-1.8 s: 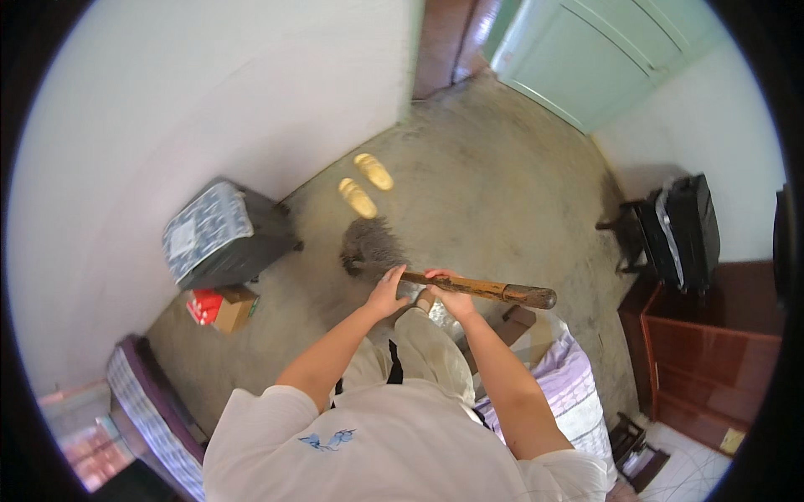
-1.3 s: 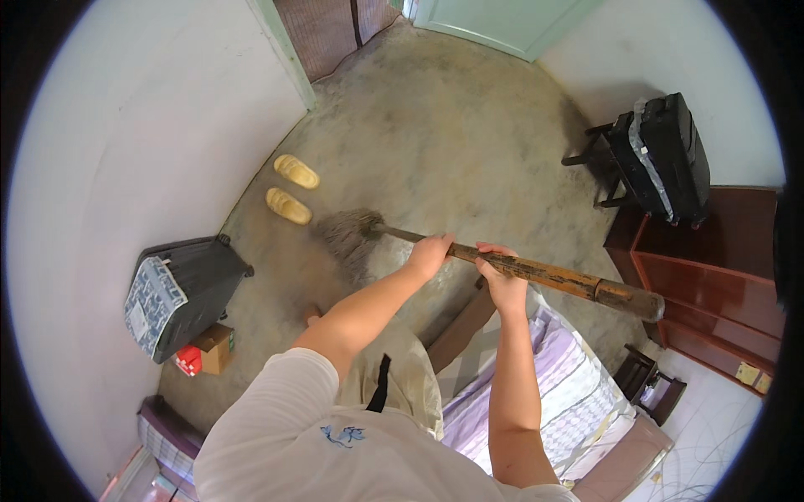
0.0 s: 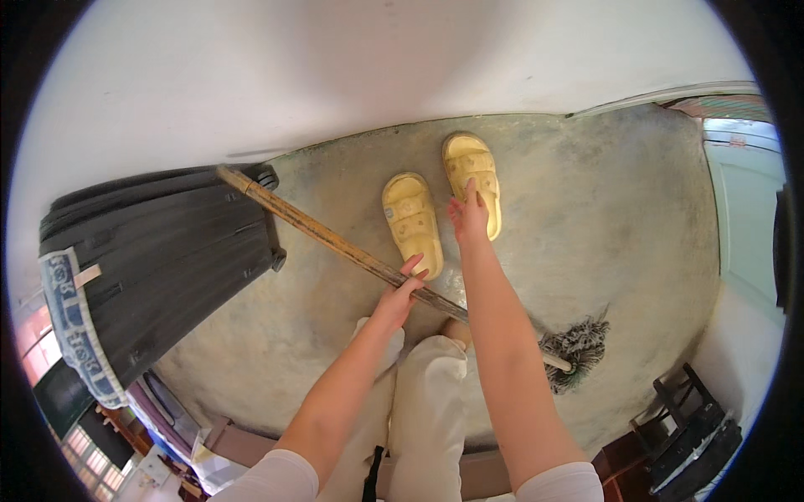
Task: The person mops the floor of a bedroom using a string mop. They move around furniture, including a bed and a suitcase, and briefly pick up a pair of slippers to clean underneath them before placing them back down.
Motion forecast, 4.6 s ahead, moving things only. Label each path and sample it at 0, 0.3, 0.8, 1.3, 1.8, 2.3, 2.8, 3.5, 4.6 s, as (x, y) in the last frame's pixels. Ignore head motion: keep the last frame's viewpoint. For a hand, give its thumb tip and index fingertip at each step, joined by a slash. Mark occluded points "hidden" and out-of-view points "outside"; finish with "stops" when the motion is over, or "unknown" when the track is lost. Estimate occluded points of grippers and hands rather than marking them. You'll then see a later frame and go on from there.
string mop with wooden handle: (397, 279) (396, 274) (413, 283) (419, 312) outside hidden outside outside outside
yellow slipper: (412, 223) (412, 223) (433, 213) (488, 198) stops
yellow slipper: (471, 179) (458, 199) (480, 201) (527, 183) stops
left hand: (420, 283)/(422, 258) (418, 278)/(411, 247) (416, 278)/(422, 263) (441, 311)/(447, 311) (584, 492)/(583, 491) outside (255, 430)/(264, 423) (337, 495)/(342, 491) (243, 458)/(256, 461)
right hand: (469, 182)/(464, 189) (455, 206)/(454, 212) (480, 212)/(476, 210) (509, 247)/(514, 236) unknown

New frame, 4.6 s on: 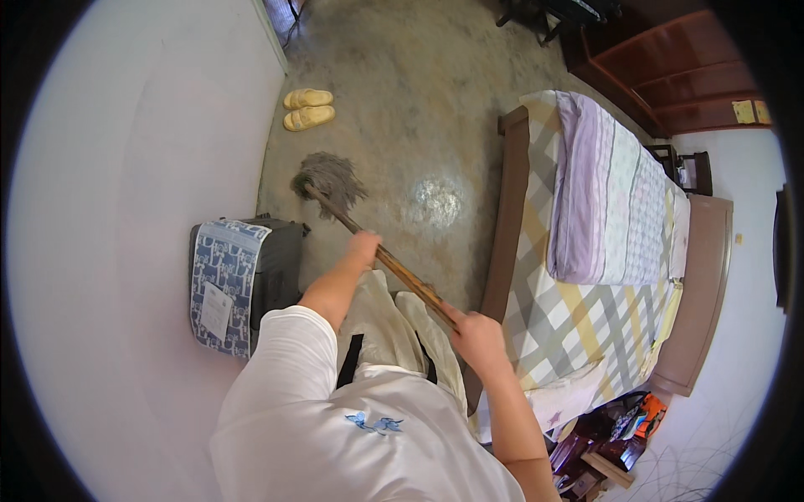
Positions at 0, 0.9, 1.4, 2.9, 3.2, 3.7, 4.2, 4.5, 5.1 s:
string mop with wooden handle: (356, 231) (503, 351) (470, 368) (426, 337) (372, 291) (299, 310) (273, 321) (280, 327) (274, 317)
gray suitcase with blue patterned cover: (245, 284) (245, 284) (245, 284) (245, 284) (245, 284) (245, 284) (251, 275) (257, 266) (264, 197)
left hand: (372, 254)/(377, 246) (498, 364)/(498, 363) (473, 389)/(479, 380) (445, 346)/(446, 345) (391, 310)/(391, 303) (302, 340)/(285, 338) (266, 343)/(245, 350) (278, 346)/(256, 347) (272, 288)/(249, 282)
right hand: (460, 329)/(447, 303) (526, 462)/(535, 441) (512, 479)/(518, 456) (482, 448)/(485, 427) (395, 411)/(400, 381) (286, 380)/(278, 363) (277, 289)/(242, 292) (268, 268)/(250, 278) (282, 190)/(264, 194)

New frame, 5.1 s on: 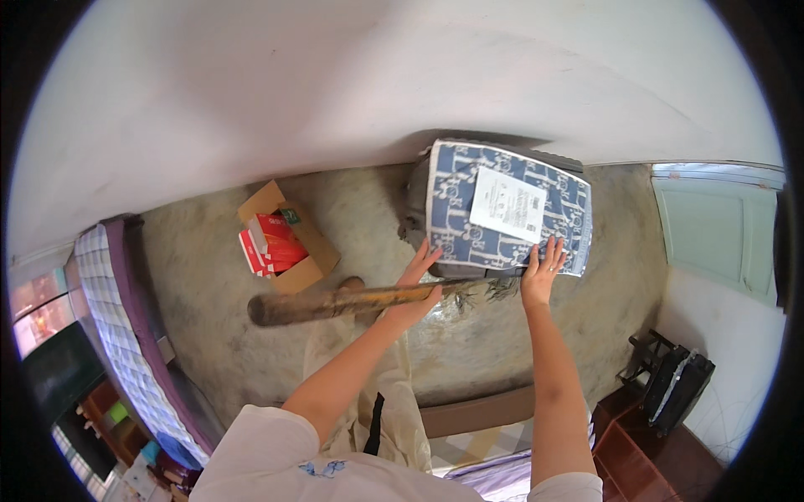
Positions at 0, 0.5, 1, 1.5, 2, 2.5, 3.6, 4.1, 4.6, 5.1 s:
string mop with wooden handle: (400, 295) (378, 324) (291, 342) (251, 308) (264, 275) (279, 292) (260, 405) (189, 409) (176, 339) (150, 307)
gray suitcase with blue patterned cover: (500, 208) (496, 197) (491, 193) stops
cardboard box with red packages: (283, 241) (283, 241) (283, 241) (283, 241) (280, 240) (337, 269) (389, 274) stops
left hand: (440, 287)/(444, 251) (406, 319)/(410, 314) (300, 337)/(304, 338) (246, 298)/(250, 295) (256, 261)/(261, 256) (289, 292)/(288, 292) (318, 408)/(322, 402) (242, 372)/(245, 368) (234, 306)/(240, 288) (149, 333)/(158, 332)
right hand: (535, 258)/(536, 244) (525, 266)/(531, 238) (366, 348)/(365, 322) (309, 319)/(322, 300) (332, 268)/(324, 253) (401, 292)/(394, 281) (210, 421)/(207, 420) (126, 449)/(117, 456) (130, 415)/(113, 408) (132, 357)/(117, 337)

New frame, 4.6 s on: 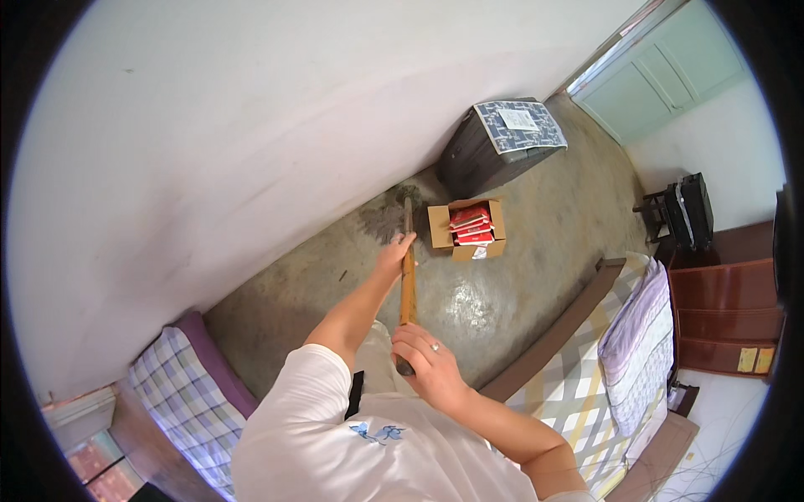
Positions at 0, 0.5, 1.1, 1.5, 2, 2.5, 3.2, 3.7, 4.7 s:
string mop with wooden handle: (408, 266) (374, 250) (363, 253) (379, 245) (320, 305) (248, 406) (309, 398) (386, 373) (279, 494)
left hand: (410, 259)/(413, 237) (355, 308)/(358, 310) (316, 344)/(314, 316) (347, 328)/(339, 305) (276, 394)/(272, 373) outside/(248, 490) (328, 492)/(309, 476) (361, 458)/(357, 441) outside
right hand: (403, 363)/(397, 345) (359, 324)/(343, 298) (338, 281)/(348, 283) (373, 264)/(379, 262) (326, 330)/(319, 304) (268, 435)/(259, 426) (318, 412)/(310, 408) (383, 378)/(377, 374) (302, 483)/(294, 485)

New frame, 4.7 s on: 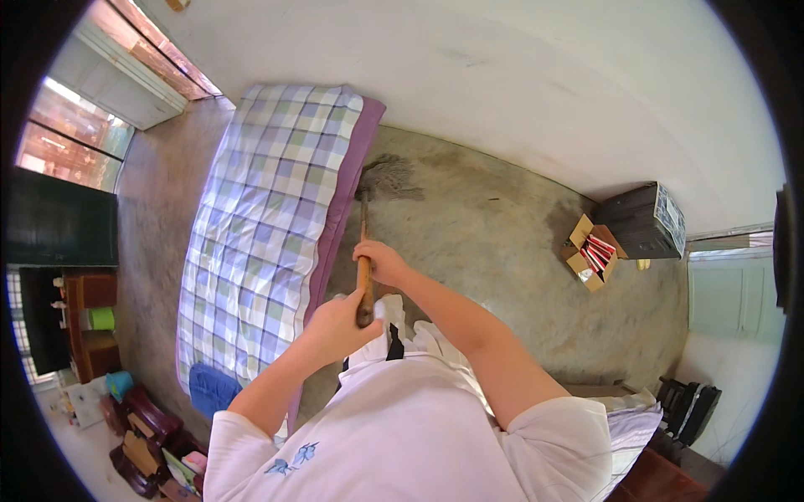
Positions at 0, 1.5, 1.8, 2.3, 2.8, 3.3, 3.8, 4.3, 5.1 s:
string mop with wooden handle: (364, 238) (467, 277) (441, 326) (486, 279) (549, 212) (544, 243) (552, 318) (580, 293) (553, 378)
left hand: (378, 324)/(369, 293) (462, 290)/(456, 280) (431, 330)/(426, 324) (464, 282)/(465, 278) (539, 235)/(542, 235) (539, 275)/(540, 268) (521, 324)/(520, 316) (546, 291)/(548, 287) (508, 387)/(511, 389)
right hand: (364, 268)/(359, 259) (566, 274)/(559, 276) (514, 310)/(510, 309) (567, 282)/(564, 281) (616, 276)/(616, 271) (637, 304)/(632, 303) (626, 330)/(623, 330) (635, 336)/(636, 336) (533, 466)/(534, 467)

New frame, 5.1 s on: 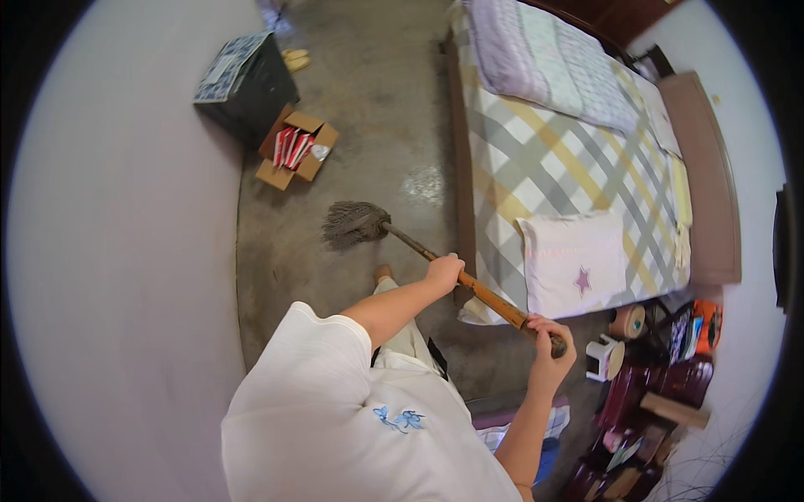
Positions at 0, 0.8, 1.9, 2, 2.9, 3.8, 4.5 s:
string mop with wooden handle: (431, 256) (421, 336) (416, 434) (435, 456) (513, 424) (577, 395) (596, 421)
left hand: (454, 278)/(457, 273) (428, 354)/(433, 344) (397, 410)/(400, 402) (415, 435)/(421, 427) (489, 428)/(488, 421) (548, 406)/(543, 398) (572, 407)/(575, 404)
right hand: (541, 330)/(541, 330) (493, 432)/(490, 430) (454, 491)/(454, 489) outside (455, 485)/(470, 478) (554, 428)/(556, 420) (604, 459)/(606, 458)

